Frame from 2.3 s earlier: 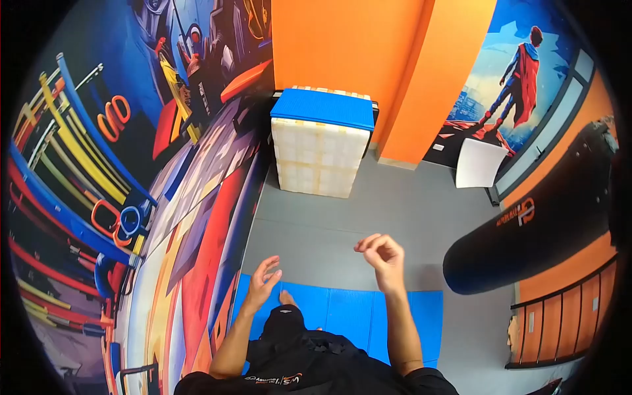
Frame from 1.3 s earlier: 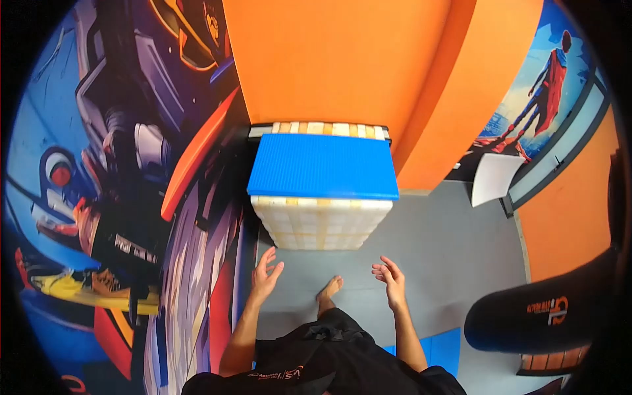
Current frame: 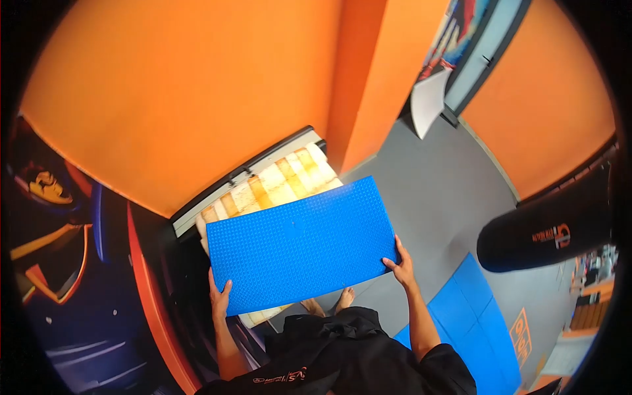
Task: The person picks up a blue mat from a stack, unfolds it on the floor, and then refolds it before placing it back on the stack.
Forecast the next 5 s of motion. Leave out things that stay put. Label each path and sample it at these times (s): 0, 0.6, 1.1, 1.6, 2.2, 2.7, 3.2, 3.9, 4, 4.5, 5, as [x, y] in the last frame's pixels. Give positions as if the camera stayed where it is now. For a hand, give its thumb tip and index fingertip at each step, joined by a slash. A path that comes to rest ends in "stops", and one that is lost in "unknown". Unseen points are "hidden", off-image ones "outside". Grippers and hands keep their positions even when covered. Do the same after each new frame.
blue folding mat: [301, 247] [390, 270] [453, 323] [472, 306] [463, 320] [441, 357] [404, 343] [376, 317] [377, 311] [379, 304] [384, 308]
left hand: [230, 282]/[213, 269] [322, 262]/[318, 251] [444, 292]/[440, 283] [457, 282]/[452, 274] [441, 346]/[435, 344] [416, 394]/[407, 394] [389, 382]/[383, 381] [386, 344]/[381, 346] [392, 335]/[388, 336] [399, 328]/[399, 322] [400, 332]/[404, 324]
right hand: [382, 261]/[397, 236] [437, 326]/[443, 321] [459, 370]/[466, 369] [486, 345]/[491, 343] [497, 318]/[500, 313] [482, 327]/[483, 321] [446, 310]/[446, 306] [402, 304]/[402, 295] [401, 310]/[400, 301] [408, 311]/[412, 305] [416, 313]/[413, 307]

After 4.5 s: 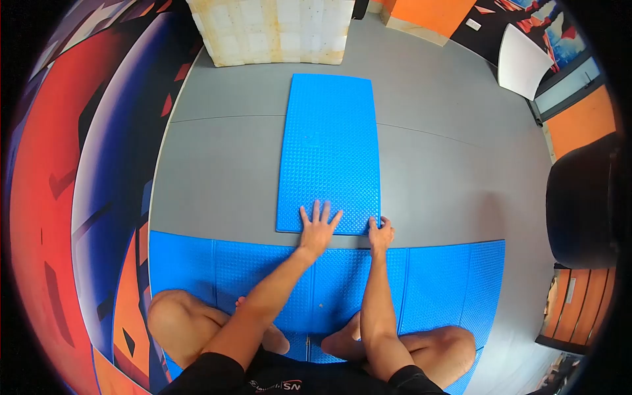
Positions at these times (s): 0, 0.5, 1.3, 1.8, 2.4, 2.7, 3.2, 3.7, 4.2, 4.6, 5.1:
blue folding mat: [331, 153] [332, 154] [276, 159] [280, 164] [317, 171] [339, 163] [347, 166] [378, 167] [367, 169] [379, 161] [429, 167]
left hand: [327, 227]/[339, 210] [324, 216]/[345, 203] [181, 234]/[197, 214] [181, 239]/[194, 218] [361, 193]/[378, 161] [378, 227]/[389, 205] [352, 243]/[362, 217] [397, 245]/[412, 223] [358, 239]/[363, 214] [359, 238]/[363, 215] [475, 346]/[468, 271]
right hand: [371, 218]/[384, 218] [384, 225]/[386, 217] [367, 231]/[393, 211] [403, 225]/[418, 219] [387, 237]/[411, 205] [369, 219]/[368, 195] [383, 237]/[407, 211] [429, 228]/[439, 218] [443, 231]/[453, 227] [412, 228]/[425, 223] [508, 380]/[504, 352]

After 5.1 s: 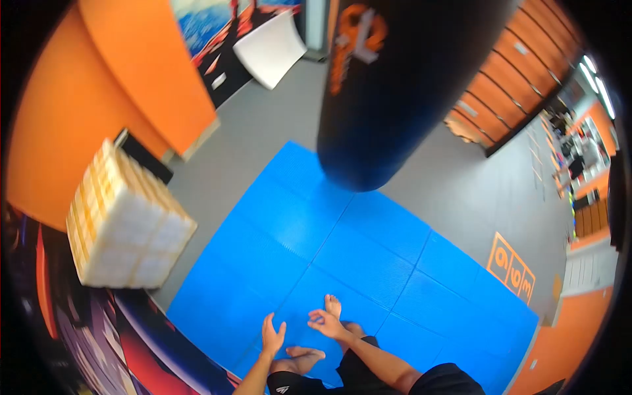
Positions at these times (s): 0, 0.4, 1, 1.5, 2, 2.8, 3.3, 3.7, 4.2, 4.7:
left hand: [285, 324]/[271, 314] [339, 335]/[329, 318] [435, 385]/[437, 366] [500, 389]/[503, 374] [544, 362]/[546, 354] unknown
right hand: [308, 322]/[309, 312] [396, 353]/[402, 339] outside outside [535, 391]/[539, 389] unknown

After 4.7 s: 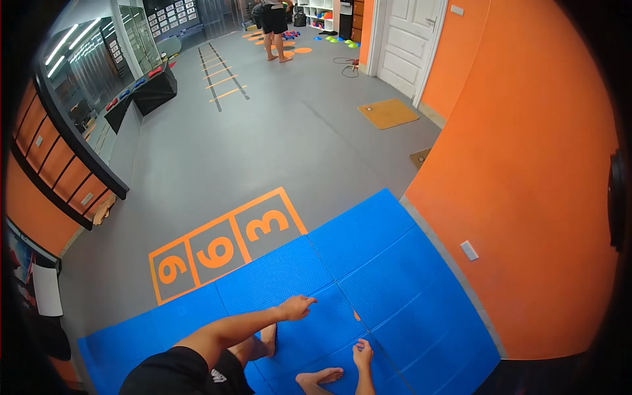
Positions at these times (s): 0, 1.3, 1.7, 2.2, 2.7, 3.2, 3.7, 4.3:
blue folding mat: [420, 306] [407, 291] [409, 292] [411, 290] [413, 285] [408, 281] [418, 289] [416, 294]
left hand: [308, 311]/[316, 301] [323, 269]/[329, 266] [322, 268]/[327, 265] [323, 266]/[330, 261] [335, 266]/[345, 258] [338, 260]/[347, 253] [342, 271]/[353, 264] [342, 289]/[360, 274]
right hand: [352, 347]/[358, 340] [342, 300]/[351, 293] [341, 300]/[351, 293] [348, 300]/[351, 288] [357, 297]/[362, 284] [354, 296]/[364, 282] [360, 302]/[370, 288] [358, 299]/[370, 287]

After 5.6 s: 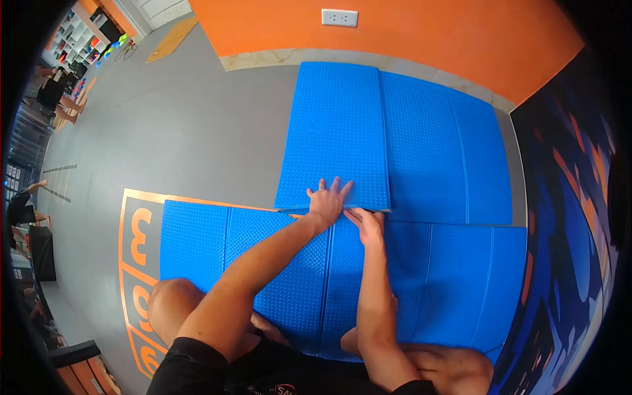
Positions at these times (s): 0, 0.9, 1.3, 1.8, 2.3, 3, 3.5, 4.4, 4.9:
blue folding mat: [390, 143] [322, 136] [318, 136] [319, 134] [320, 137] [317, 123] [313, 116] [301, 187] [288, 194]
left hand: [339, 205]/[351, 181] [256, 195]/[262, 175] [284, 209]/[285, 186] [283, 199]/[286, 180] [275, 192]/[277, 165] [297, 198]/[263, 157] [317, 209]/[312, 164] [240, 255]/[259, 245] [224, 231]/[215, 239]
right hand: [353, 206]/[355, 197] [326, 223]/[328, 188] [327, 217]/[323, 194] [336, 204]/[328, 194] [338, 207]/[335, 179] [280, 197]/[286, 163] [341, 152]/[341, 130] [371, 170]/[380, 155] [375, 170]/[386, 163]

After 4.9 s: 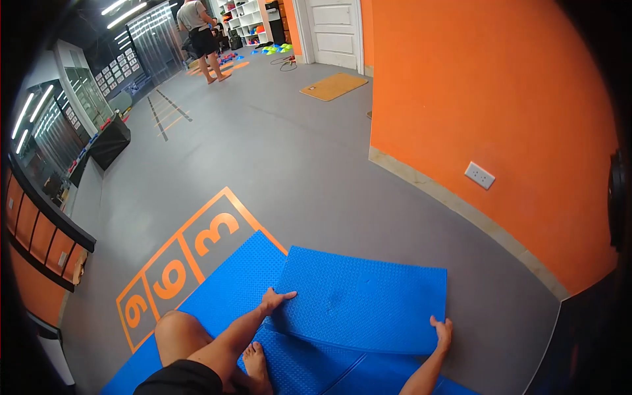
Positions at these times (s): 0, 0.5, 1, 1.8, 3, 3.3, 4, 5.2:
blue folding mat: [360, 301] [338, 302] [58, 97] hidden hidden hidden hidden hidden
left hand: [296, 296]/[282, 292] [251, 265]/[238, 262] [29, 166]/[41, 190] unknown
right hand: [430, 318]/[441, 316] [426, 351]/[445, 349] unknown

